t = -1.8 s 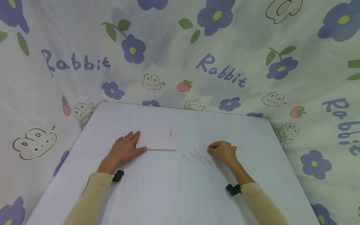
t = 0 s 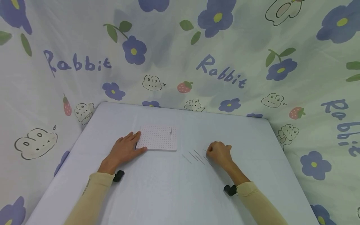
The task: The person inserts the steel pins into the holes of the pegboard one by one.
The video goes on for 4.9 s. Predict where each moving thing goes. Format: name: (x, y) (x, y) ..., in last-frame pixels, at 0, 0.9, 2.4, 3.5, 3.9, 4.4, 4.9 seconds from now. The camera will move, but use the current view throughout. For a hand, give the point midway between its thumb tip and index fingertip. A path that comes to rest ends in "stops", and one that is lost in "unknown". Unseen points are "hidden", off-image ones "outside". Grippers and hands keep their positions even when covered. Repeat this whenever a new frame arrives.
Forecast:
steel pin: (206, 151) hidden (197, 138) (172, 134) (171, 135) (171, 135) hidden
right hand: (204, 154) (204, 156) (193, 144) (168, 139) (166, 139) (165, 140) (169, 139)

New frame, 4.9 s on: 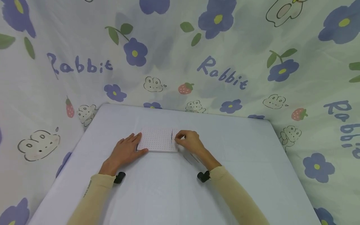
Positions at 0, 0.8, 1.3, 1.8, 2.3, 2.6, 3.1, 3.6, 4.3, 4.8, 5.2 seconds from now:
steel pin: (209, 163) (209, 163) (207, 161) (207, 161) (207, 162) (207, 163) (205, 162) (205, 162) (202, 158) (192, 149) (181, 143)
right hand: (169, 140) (200, 154) (202, 165) (204, 166) (205, 166) (205, 167) (206, 168) (206, 168) (202, 163) (190, 155) (178, 149)

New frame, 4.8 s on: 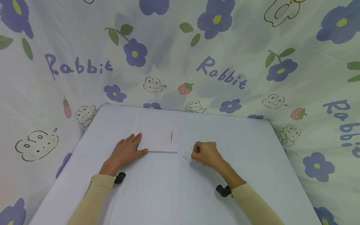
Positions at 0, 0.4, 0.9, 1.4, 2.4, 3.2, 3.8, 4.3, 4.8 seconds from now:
steel pin: (192, 149) (181, 143) (174, 139) (172, 138) (172, 139) (172, 140) hidden hidden hidden
right hand: (190, 155) (178, 148) (171, 144) (168, 143) (166, 143) (166, 145) (175, 142) (189, 144) (193, 154)

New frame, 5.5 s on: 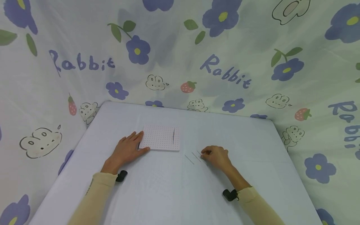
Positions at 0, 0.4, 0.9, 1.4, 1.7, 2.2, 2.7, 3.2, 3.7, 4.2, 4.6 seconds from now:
steel pin: (200, 153) (200, 153) (200, 153) (200, 154) (199, 154) (199, 155) (194, 147) (181, 138) (175, 138) (174, 139) (173, 141)
right hand: (195, 156) (195, 156) (196, 157) (197, 158) (197, 158) (197, 159) (193, 151) (179, 143) (171, 143) (169, 144) (168, 146)

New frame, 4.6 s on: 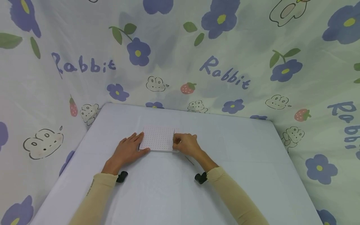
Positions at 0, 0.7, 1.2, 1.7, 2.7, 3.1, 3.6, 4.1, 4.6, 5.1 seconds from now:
steel pin: (204, 162) (204, 162) (204, 162) (204, 162) (202, 159) (202, 159) (202, 159) (201, 157) (190, 143) (177, 140)
right hand: (168, 146) (171, 145) (187, 142) (194, 153) (197, 163) (198, 163) (200, 162) (199, 161) (187, 147) (173, 144)

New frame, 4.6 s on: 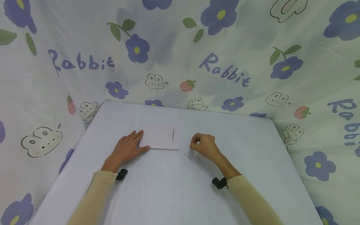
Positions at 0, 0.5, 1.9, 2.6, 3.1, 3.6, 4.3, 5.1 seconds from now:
steel pin: (190, 141) (177, 138) (173, 143) stops
steel pin: (196, 156) (196, 156) (196, 156) (196, 156) (196, 156) (195, 155) (194, 156) (189, 140)
right hand: (187, 145) (173, 142) (170, 145) (190, 145) (193, 158) (192, 161) (192, 159) (186, 145)

